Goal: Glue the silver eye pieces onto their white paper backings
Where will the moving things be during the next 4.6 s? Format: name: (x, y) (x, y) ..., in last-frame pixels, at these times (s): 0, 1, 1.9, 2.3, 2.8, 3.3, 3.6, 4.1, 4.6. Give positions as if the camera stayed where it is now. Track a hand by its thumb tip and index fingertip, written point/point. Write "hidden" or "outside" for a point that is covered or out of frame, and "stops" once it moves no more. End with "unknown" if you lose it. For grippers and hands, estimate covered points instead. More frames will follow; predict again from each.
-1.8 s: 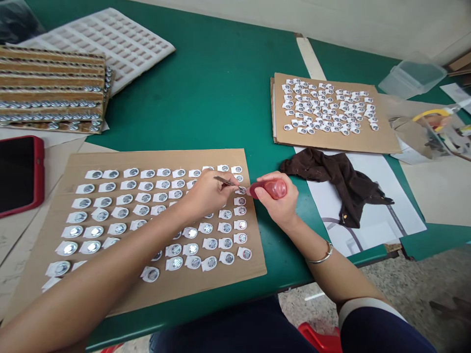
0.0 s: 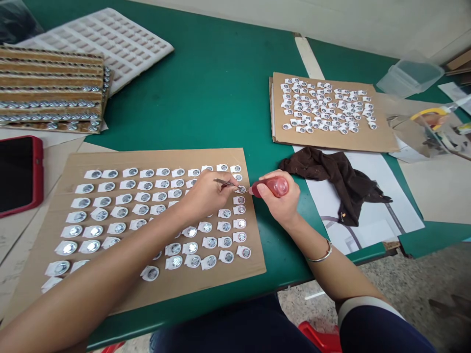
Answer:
red glue squeeze bottle: (271, 186) (273, 186) (273, 185) (272, 185) (303, 148) (277, 137) (276, 138) (272, 141) (255, 156)
metal tweezers: (227, 183) (226, 183) (226, 184) (226, 184) (207, 170) (221, 180) (222, 179) (226, 182) (237, 189)
left hand: (237, 187)/(238, 190) (237, 187)/(238, 189) (236, 187)/(239, 189) (237, 187)/(239, 189) (225, 173)/(227, 171) (230, 181)/(233, 179) (232, 180)/(234, 179) (232, 182)/(236, 184) (226, 201)/(236, 200)
right hand: (258, 187)/(266, 181) (259, 185)/(268, 179) (259, 183)/(268, 178) (259, 182)/(268, 178) (314, 132)/(302, 143) (279, 120)/(276, 131) (279, 124)/(276, 131) (271, 129)/(271, 134) (240, 155)/(250, 152)

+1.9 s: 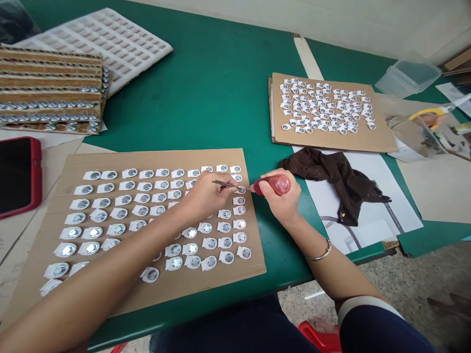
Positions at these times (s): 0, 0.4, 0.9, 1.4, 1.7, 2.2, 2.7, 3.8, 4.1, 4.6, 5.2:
red glue squeeze bottle: (273, 185) (272, 185) (302, 149) (277, 137) (276, 138) (272, 142) (255, 157) stops
metal tweezers: (226, 184) (226, 185) (207, 171) (221, 181) (222, 180) (226, 182) (237, 190) stops
left hand: (236, 187)/(239, 189) (237, 187)/(239, 189) (225, 174)/(227, 172) (230, 181)/(233, 179) (232, 181)/(234, 180) (232, 182)/(236, 185) (226, 201)/(236, 201) stops
right hand: (259, 183)/(268, 178) (259, 183)/(268, 178) (314, 133)/(302, 144) (279, 120)/(275, 131) (279, 124)/(276, 132) (271, 129)/(271, 135) (240, 156)/(250, 152) (234, 160)/(247, 155) stops

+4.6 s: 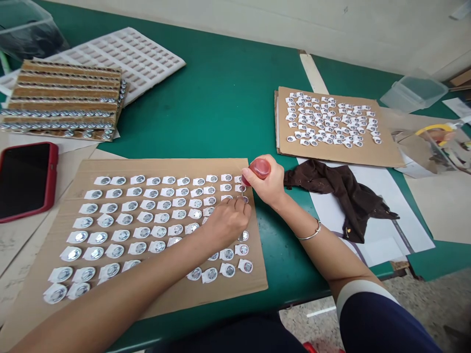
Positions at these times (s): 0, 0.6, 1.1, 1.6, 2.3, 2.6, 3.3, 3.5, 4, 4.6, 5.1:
red glue squeeze bottle: (258, 170) (259, 169) (259, 169) (265, 175) (269, 189) (267, 189) (269, 189) stops
metal tweezers: (244, 205) (242, 203) (241, 201) (231, 192) (226, 184) stops
left hand: (234, 210)/(242, 209) (232, 210)/(241, 213) (234, 211)/(240, 213) (235, 193)/(235, 198) (236, 188)/(236, 190) stops
right hand: (242, 171)/(253, 167) (242, 171)/(255, 166) (242, 172)/(254, 167) (247, 179)/(258, 167) (255, 190)/(264, 182) (253, 190)/(261, 182) (255, 189)/(262, 182) (255, 188)/(262, 182) (254, 189)/(262, 182) (257, 187)/(265, 181) (257, 186)/(265, 181)

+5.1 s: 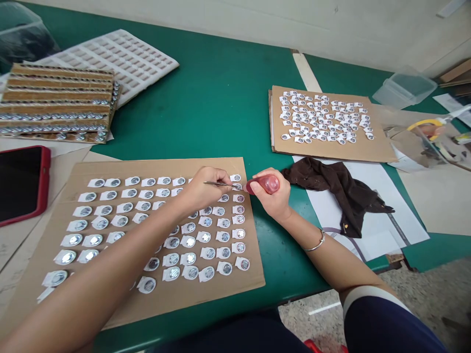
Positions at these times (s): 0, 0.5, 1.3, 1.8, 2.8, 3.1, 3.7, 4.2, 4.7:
red glue squeeze bottle: (265, 184) (266, 183) (267, 182) (266, 182) (265, 134) (264, 138) (247, 151) (243, 155) (243, 154)
metal tweezers: (218, 183) (218, 183) (218, 183) (219, 184) (218, 187) (224, 186) (239, 189) (244, 196) (245, 196)
left hand: (232, 187)/(231, 189) (232, 188)/(231, 190) (232, 187)/(231, 189) (231, 188)/(231, 190) (229, 183)/(231, 185) (230, 184)/(234, 186) (230, 197)/(237, 198) (237, 197)/(241, 195) (236, 198)/(240, 200)
right hand: (251, 184)/(259, 179) (253, 183)/(260, 178) (254, 182)/(261, 177) (253, 181)/(261, 176) (263, 117)/(264, 128) (262, 123)/(262, 134) (232, 150)/(246, 148) (227, 158)/(238, 155) (227, 158)/(238, 153)

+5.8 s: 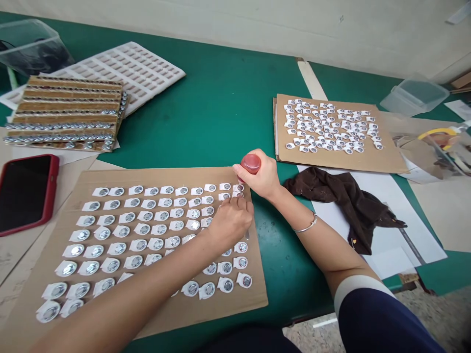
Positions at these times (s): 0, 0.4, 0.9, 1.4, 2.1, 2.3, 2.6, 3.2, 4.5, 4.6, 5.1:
red glue squeeze bottle: (249, 165) (250, 164) (254, 167) (277, 182) (270, 183) (269, 183) (269, 185) (267, 188) stops
metal tweezers: (246, 208) (239, 197) (228, 191) stops
left hand: (238, 210)/(242, 212) (232, 209)/(240, 209) (231, 193)/(235, 198) (236, 192)/(236, 194) stops
right hand: (234, 167)/(246, 161) (234, 167)/(246, 162) (238, 171)/(249, 166) (265, 180)/(273, 175) (256, 181)/(264, 177) (255, 182)/(263, 177) (253, 185)/(262, 178) (252, 188)/(260, 181) stops

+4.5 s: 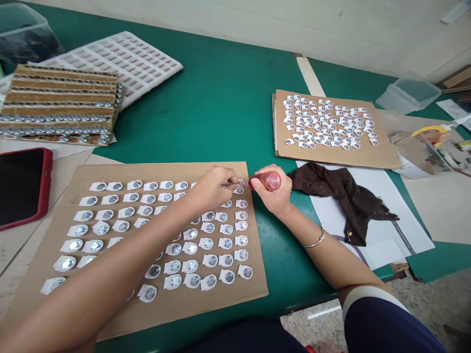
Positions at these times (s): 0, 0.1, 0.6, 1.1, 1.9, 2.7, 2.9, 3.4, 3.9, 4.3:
red glue squeeze bottle: (268, 180) (268, 180) (266, 182) (264, 182) (304, 173) (346, 187) (345, 187) (346, 188) (345, 188) (351, 188)
metal tweezers: (228, 185) (228, 185) (227, 184) (227, 181) (223, 172) (229, 162) (233, 163) (235, 166) (237, 168) (236, 178)
left hand: (235, 186)/(236, 191) (235, 185)/(236, 190) (235, 185)/(235, 190) (236, 184)/(236, 187) (236, 179)/(236, 180) (245, 175)/(241, 177) (244, 175)/(243, 176) (243, 175)/(241, 182) (243, 176)/(239, 187) (244, 187)/(240, 195)
right hand: (253, 181)/(261, 175) (252, 181)/(261, 175) (251, 182)/(260, 175) (249, 182)/(258, 176) (298, 165)/(299, 163) (368, 175)/(349, 180) (367, 174)/(348, 180) (368, 176)/(348, 181) (367, 176)/(351, 181) (375, 177)/(359, 182)

